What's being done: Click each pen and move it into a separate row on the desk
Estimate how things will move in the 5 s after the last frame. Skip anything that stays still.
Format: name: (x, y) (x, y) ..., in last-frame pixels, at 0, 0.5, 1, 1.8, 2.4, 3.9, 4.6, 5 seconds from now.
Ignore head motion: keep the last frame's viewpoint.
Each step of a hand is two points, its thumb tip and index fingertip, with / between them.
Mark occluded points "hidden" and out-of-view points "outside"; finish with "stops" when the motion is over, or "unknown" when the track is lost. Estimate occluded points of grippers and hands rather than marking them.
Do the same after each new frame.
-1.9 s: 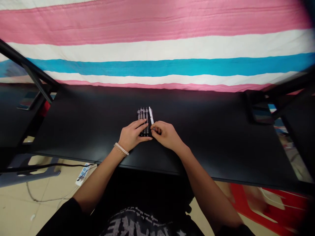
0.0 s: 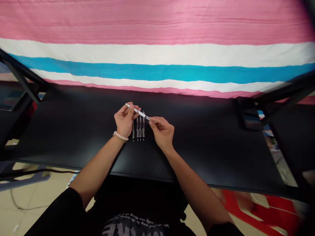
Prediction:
white click pen with gray grip: (141, 113) (136, 111) (141, 115) (140, 115) (140, 116) (180, 131) (190, 122) (189, 119)
left hand: (133, 104)/(133, 103) (125, 102)/(125, 103) (134, 105)/(133, 105) (132, 105)/(131, 105) (132, 104)/(133, 106) (147, 123)/(151, 117) (143, 118)/(148, 118) (144, 119)/(148, 119)
right hand: (149, 120)/(148, 118) (151, 122)/(151, 119) (150, 122)/(148, 121) (148, 122)/(148, 122) (146, 124)/(145, 126) (158, 122)/(161, 120) (171, 128)/(174, 131) (168, 126)/(169, 130)

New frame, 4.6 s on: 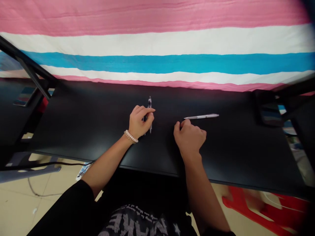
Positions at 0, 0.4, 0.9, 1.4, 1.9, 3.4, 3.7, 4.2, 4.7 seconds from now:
white click pen with gray grip: (201, 117) (200, 113) (201, 114) (194, 111) stops
clear gray click pen: (150, 114) (150, 114) (150, 114) (150, 114) (146, 105) (146, 109) (144, 108) (147, 109) (147, 109)
left hand: (151, 112)/(156, 112) (152, 113)/(156, 113) (152, 113)/(156, 113) (153, 114)/(157, 114) (149, 105)/(144, 99) (138, 99)/(136, 98) (132, 97)/(131, 98) (139, 99)/(137, 100) (140, 100)/(138, 100)
right hand: (179, 123)/(182, 127) (176, 121)/(177, 126) (196, 111)/(195, 122) (206, 109)/(196, 120) (152, 116)/(147, 117) (155, 115)/(153, 112) (155, 117)/(154, 113) (154, 116)/(154, 112) (155, 115)/(158, 110)

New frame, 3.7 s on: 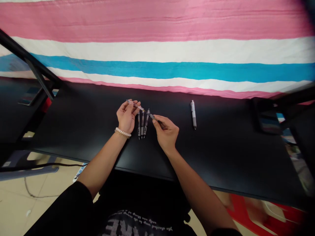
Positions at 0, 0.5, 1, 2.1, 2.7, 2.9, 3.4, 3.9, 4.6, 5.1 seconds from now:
clear gray click pen: (145, 111) (147, 112) (147, 113) (140, 118) (156, 107) (142, 117) (150, 111) (184, 112) stops
clear gray click pen: (146, 123) (146, 123) (146, 123) (146, 123) (146, 123) (146, 123) (146, 123) (146, 123) (151, 115) (145, 113)
left hand: (134, 100)/(132, 101) (140, 102)/(137, 103) (141, 103)/(139, 104) (127, 98)/(135, 107) (134, 98)/(146, 100) (133, 101)/(136, 108) (132, 98)/(146, 100) (143, 107)/(144, 107) (142, 106)/(140, 102) (143, 103)/(141, 101)
right hand: (154, 120)/(153, 117) (154, 119)/(154, 115) (155, 119)/(158, 114) (147, 125)/(148, 122) (160, 117)/(164, 116) (147, 126)/(148, 122) (155, 120)/(157, 118) (175, 117)/(178, 112) (151, 123)/(153, 120) (151, 121)/(149, 119)

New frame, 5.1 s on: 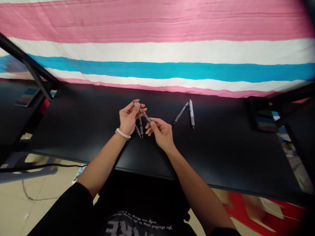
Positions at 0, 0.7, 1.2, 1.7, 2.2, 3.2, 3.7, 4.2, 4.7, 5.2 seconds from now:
clear gray click pen: (144, 113) (143, 112) (143, 112) (145, 114) (143, 113) (138, 119) (136, 120) (165, 117) (174, 115) (174, 115)
left hand: (141, 103)/(140, 101) (138, 102)/(137, 101) (139, 102)/(137, 101) (142, 105)/(140, 103) (140, 103)/(138, 103) (128, 99)/(134, 108) (128, 102)/(131, 107) (139, 103)/(142, 101) (140, 107)/(137, 108) (145, 112)/(144, 111)
right hand: (150, 121)/(147, 119) (149, 122)/(150, 118) (150, 121)/(151, 118) (153, 121)/(155, 121) (153, 121)/(160, 115) (146, 127)/(149, 119) (142, 130)/(144, 121) (162, 121)/(160, 118) (145, 127)/(144, 122) (145, 130)/(144, 131)

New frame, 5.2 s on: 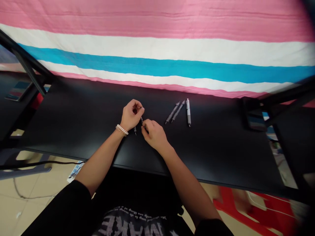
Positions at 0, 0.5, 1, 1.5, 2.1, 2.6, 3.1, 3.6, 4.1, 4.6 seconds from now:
clear gray click pen: (142, 121) (142, 109) (142, 111) (142, 111) (141, 111) (138, 110) (141, 110) stops
left hand: (144, 109)/(142, 108) (142, 102)/(140, 96) (138, 99)/(136, 98) (140, 99)/(137, 99) (138, 99)/(135, 99) (128, 95)/(126, 97) (138, 99)/(136, 101) stops
right hand: (143, 127)/(142, 128) (145, 120)/(144, 118) (146, 121)/(145, 116) (147, 120)/(153, 114) (146, 121)/(153, 116) (148, 120)/(150, 118) (148, 119)/(149, 116) (149, 120)/(156, 112) (149, 119)/(155, 114) (148, 120)/(151, 117)

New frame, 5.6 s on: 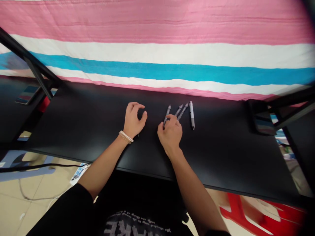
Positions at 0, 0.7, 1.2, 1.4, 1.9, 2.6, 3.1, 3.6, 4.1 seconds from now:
clear gray click pen: (137, 124) (139, 117) (142, 115) (143, 115) (144, 114) (140, 113) (145, 116) stops
left hand: (147, 113)/(145, 108) (139, 106)/(137, 103) (141, 104)/(136, 102) (139, 104)/(134, 103) (141, 104)/(136, 103) (134, 101)/(129, 102) (143, 106)/(138, 105) stops
right hand: (162, 123)/(164, 116) (145, 126)/(148, 121) (148, 125)/(150, 119) (151, 122)/(153, 116) (151, 122)/(155, 117) (152, 122)/(155, 121) (153, 121)/(157, 123) (152, 123)/(160, 118) (152, 123)/(154, 119)

